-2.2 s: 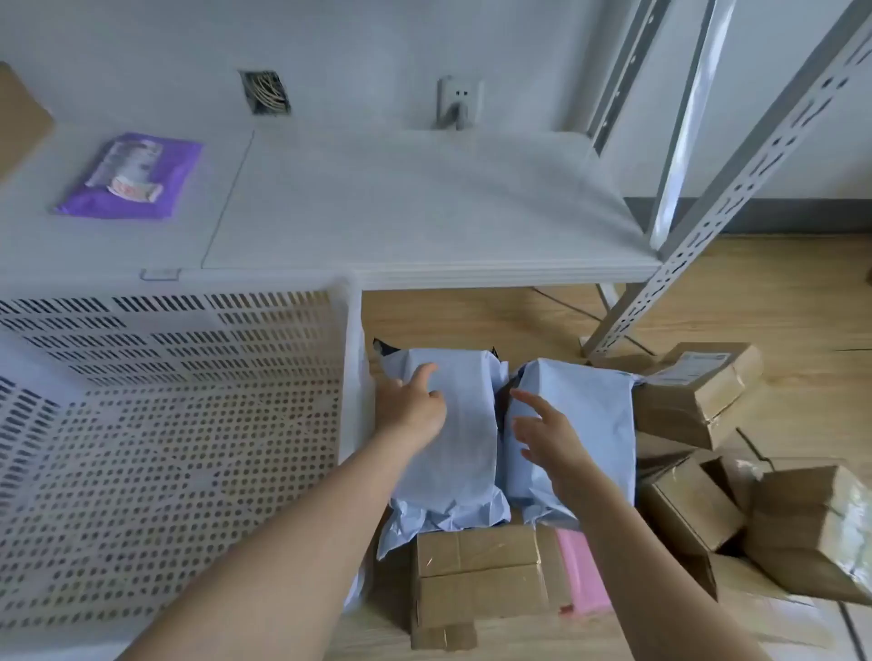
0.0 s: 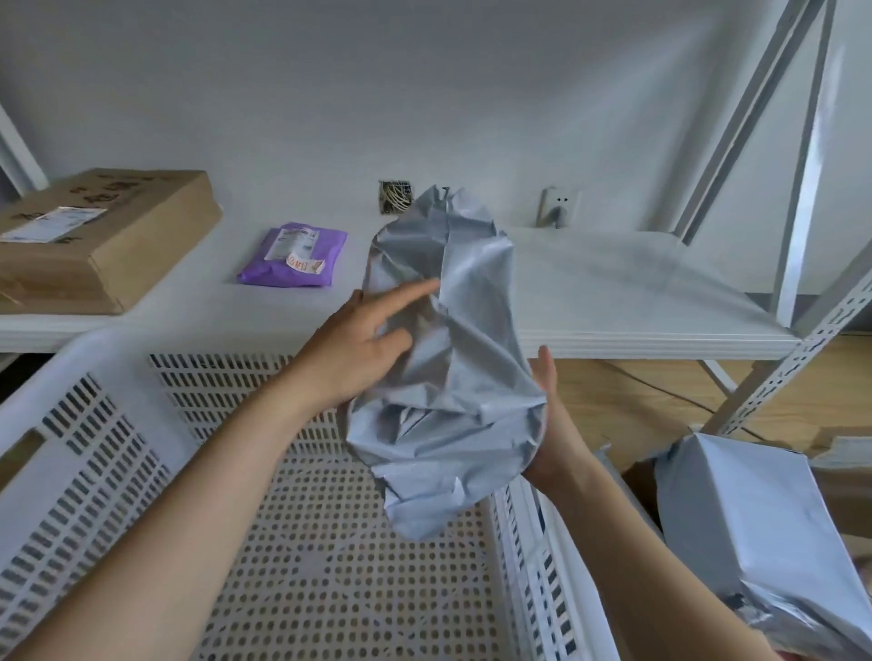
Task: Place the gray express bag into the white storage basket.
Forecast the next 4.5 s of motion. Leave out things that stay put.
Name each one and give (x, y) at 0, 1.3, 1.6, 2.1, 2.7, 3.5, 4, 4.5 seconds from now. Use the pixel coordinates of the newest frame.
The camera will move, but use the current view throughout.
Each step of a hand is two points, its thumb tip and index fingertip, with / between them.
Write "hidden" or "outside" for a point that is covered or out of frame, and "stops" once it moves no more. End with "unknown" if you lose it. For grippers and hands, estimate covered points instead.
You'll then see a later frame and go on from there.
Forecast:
gray express bag: (444, 361) (443, 490) (443, 492) (453, 512) stops
large gray express bag: (756, 534) (756, 534) (756, 534) (756, 534) (756, 534) (747, 533) (758, 513) (729, 432)
left hand: (421, 326)/(451, 264) (438, 490)/(433, 444) (440, 482)/(427, 444) (419, 424)/(415, 408) (611, 399)/(611, 378) (739, 506)/(725, 467) (748, 505)/(736, 457) (744, 437)/(711, 371)
right hand: (511, 362)/(508, 356) (475, 491)/(473, 449) (474, 495)/(475, 458) (476, 409)/(472, 377) (777, 441)/(730, 406) (828, 525)/(808, 484) (825, 523)/(825, 479) (818, 467)/(848, 424)

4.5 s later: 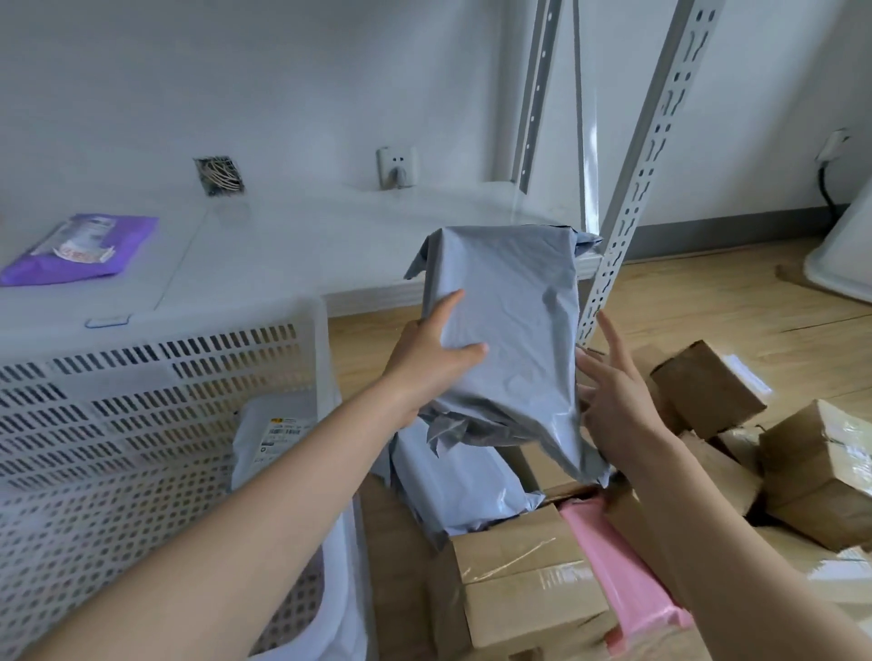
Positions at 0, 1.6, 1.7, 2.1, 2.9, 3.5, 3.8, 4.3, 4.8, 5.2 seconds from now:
large gray express bag: (504, 341) (72, 264) (168, 280) (144, 309) (238, 426) (233, 431) (246, 451) stops
gray express bag: (456, 480) (456, 480) (456, 480) (456, 480) (456, 480) (456, 480) (456, 480) (456, 480) (461, 456) (456, 460)
left hand: (486, 336)/(462, 281) (145, 322)/(81, 164) (144, 309)/(99, 180) (172, 318)/(44, 212) (243, 430)/(234, 379) (247, 415)/(230, 381) (255, 361)/(260, 337) (422, 352)/(402, 315) (432, 446)/(400, 418) (442, 461)/(410, 438)

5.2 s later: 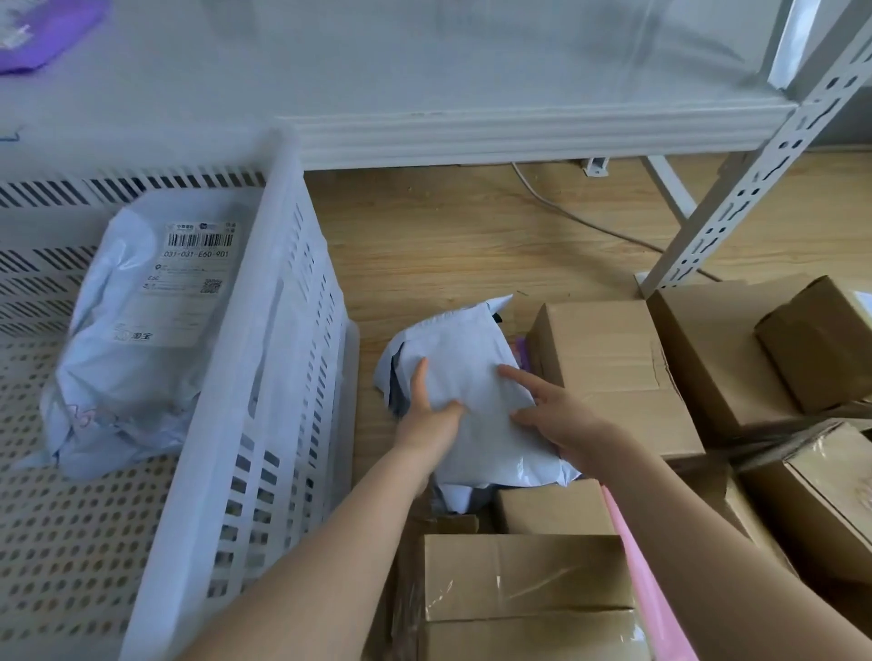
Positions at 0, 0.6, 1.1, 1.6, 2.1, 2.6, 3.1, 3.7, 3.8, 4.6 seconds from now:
gray express bag: (473, 399) (511, 324) (345, 90) hidden outside outside outside outside outside (65, 374)
left hand: (455, 395)/(419, 356) (495, 331)/(458, 257) (370, 157)/outside unknown
right hand: (516, 417)/(489, 368) (584, 350)/(604, 255) (547, 185)/(604, 24) (268, 126)/(297, 10) (253, 151)/(347, 54) (125, 94)/(356, 77) (104, 100)/outside outside outside (112, 365)/(136, 327)

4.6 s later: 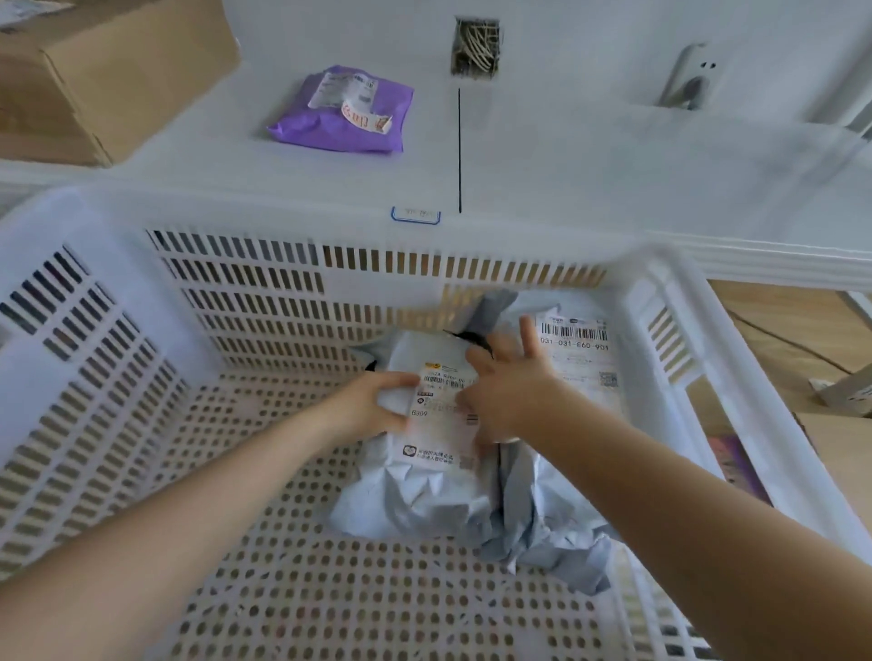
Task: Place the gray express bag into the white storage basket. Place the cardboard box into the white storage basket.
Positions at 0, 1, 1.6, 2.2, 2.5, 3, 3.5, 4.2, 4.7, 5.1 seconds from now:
gray express bag: (422, 439) (436, 468) (479, 552) stops
cardboard box with shipping label: (842, 461) (842, 461) (842, 461) (842, 461) outside (850, 496) outside outside (702, 253) (737, 225)
left hand: (416, 428)/(421, 377) (405, 389)/(406, 361) (657, 314)/(638, 318) outside outside/(859, 433) outside/(835, 439) outside outside outside/(732, 89) (827, 303)/outside
right hand: (467, 436)/(458, 394) (480, 397)/(484, 390) outside/(870, 368) outside outside outside outside outside (853, 310)/(824, 231) (714, 318)/(750, 247)

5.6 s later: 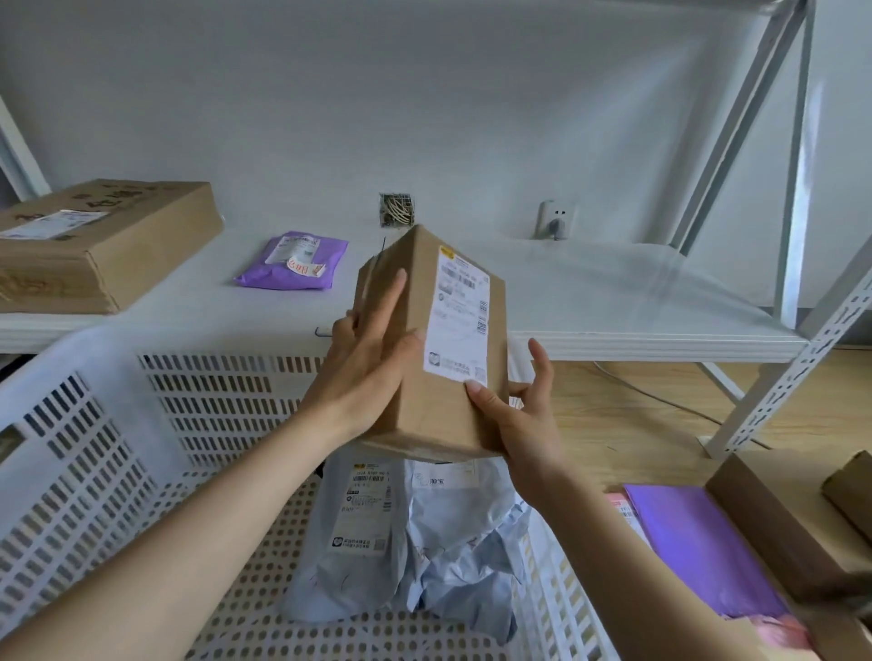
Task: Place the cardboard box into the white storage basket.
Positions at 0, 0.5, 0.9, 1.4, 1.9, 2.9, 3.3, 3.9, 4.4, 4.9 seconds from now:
cardboard box with shipping label: (433, 343) (331, 415) (356, 474) (348, 478) stops
dented cardboard box with shipping label: (852, 493) (852, 493) (852, 493) (852, 493) (852, 493) (852, 493) (852, 493) outside (865, 485) (749, 426)
left hand: (425, 325)/(406, 259) (304, 397)/(319, 346) (329, 455)/(337, 414) (327, 450)/(321, 405) (378, 409)/(377, 411) (785, 455)/(778, 452) (835, 497)/(814, 485) (871, 467)/(840, 447) outside/(858, 435) (795, 412)/(793, 384)
right hand: (463, 382)/(523, 333) (360, 428)/(371, 372) (379, 480)/(384, 430) (382, 471)/(386, 428) (492, 421)/(500, 418) outside outside outside outside outside

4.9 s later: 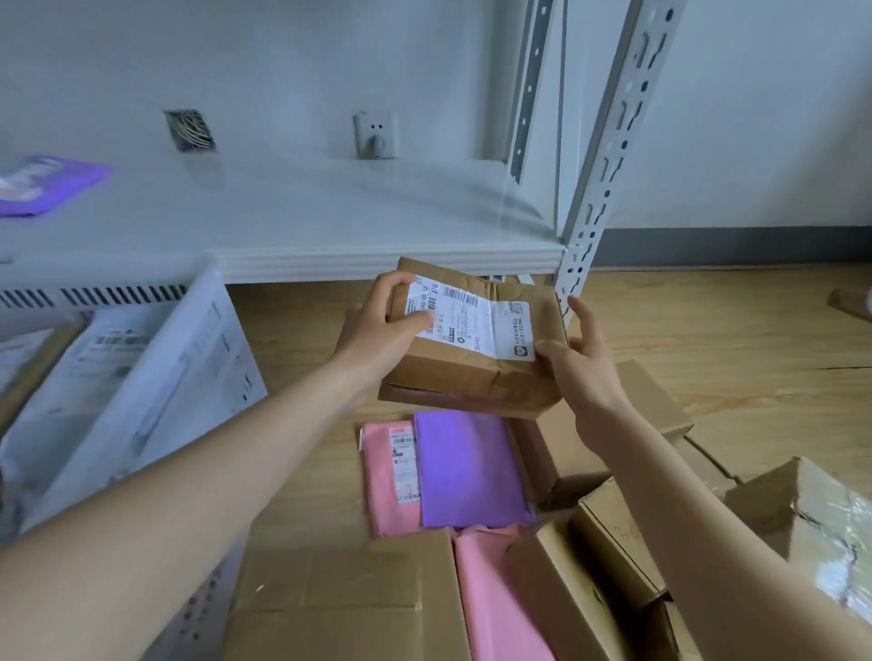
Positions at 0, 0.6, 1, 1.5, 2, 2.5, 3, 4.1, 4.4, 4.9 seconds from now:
dented cardboard box with shipping label: (474, 338) (140, 242) outside outside outside outside outside outside outside outside
left hand: (432, 310)/(425, 279) outside outside outside outside outside outside outside outside outside
right hand: (538, 344)/(560, 290) (158, 257)/(224, 173) outside/(42, 213) outside outside outside outside outside outside outside

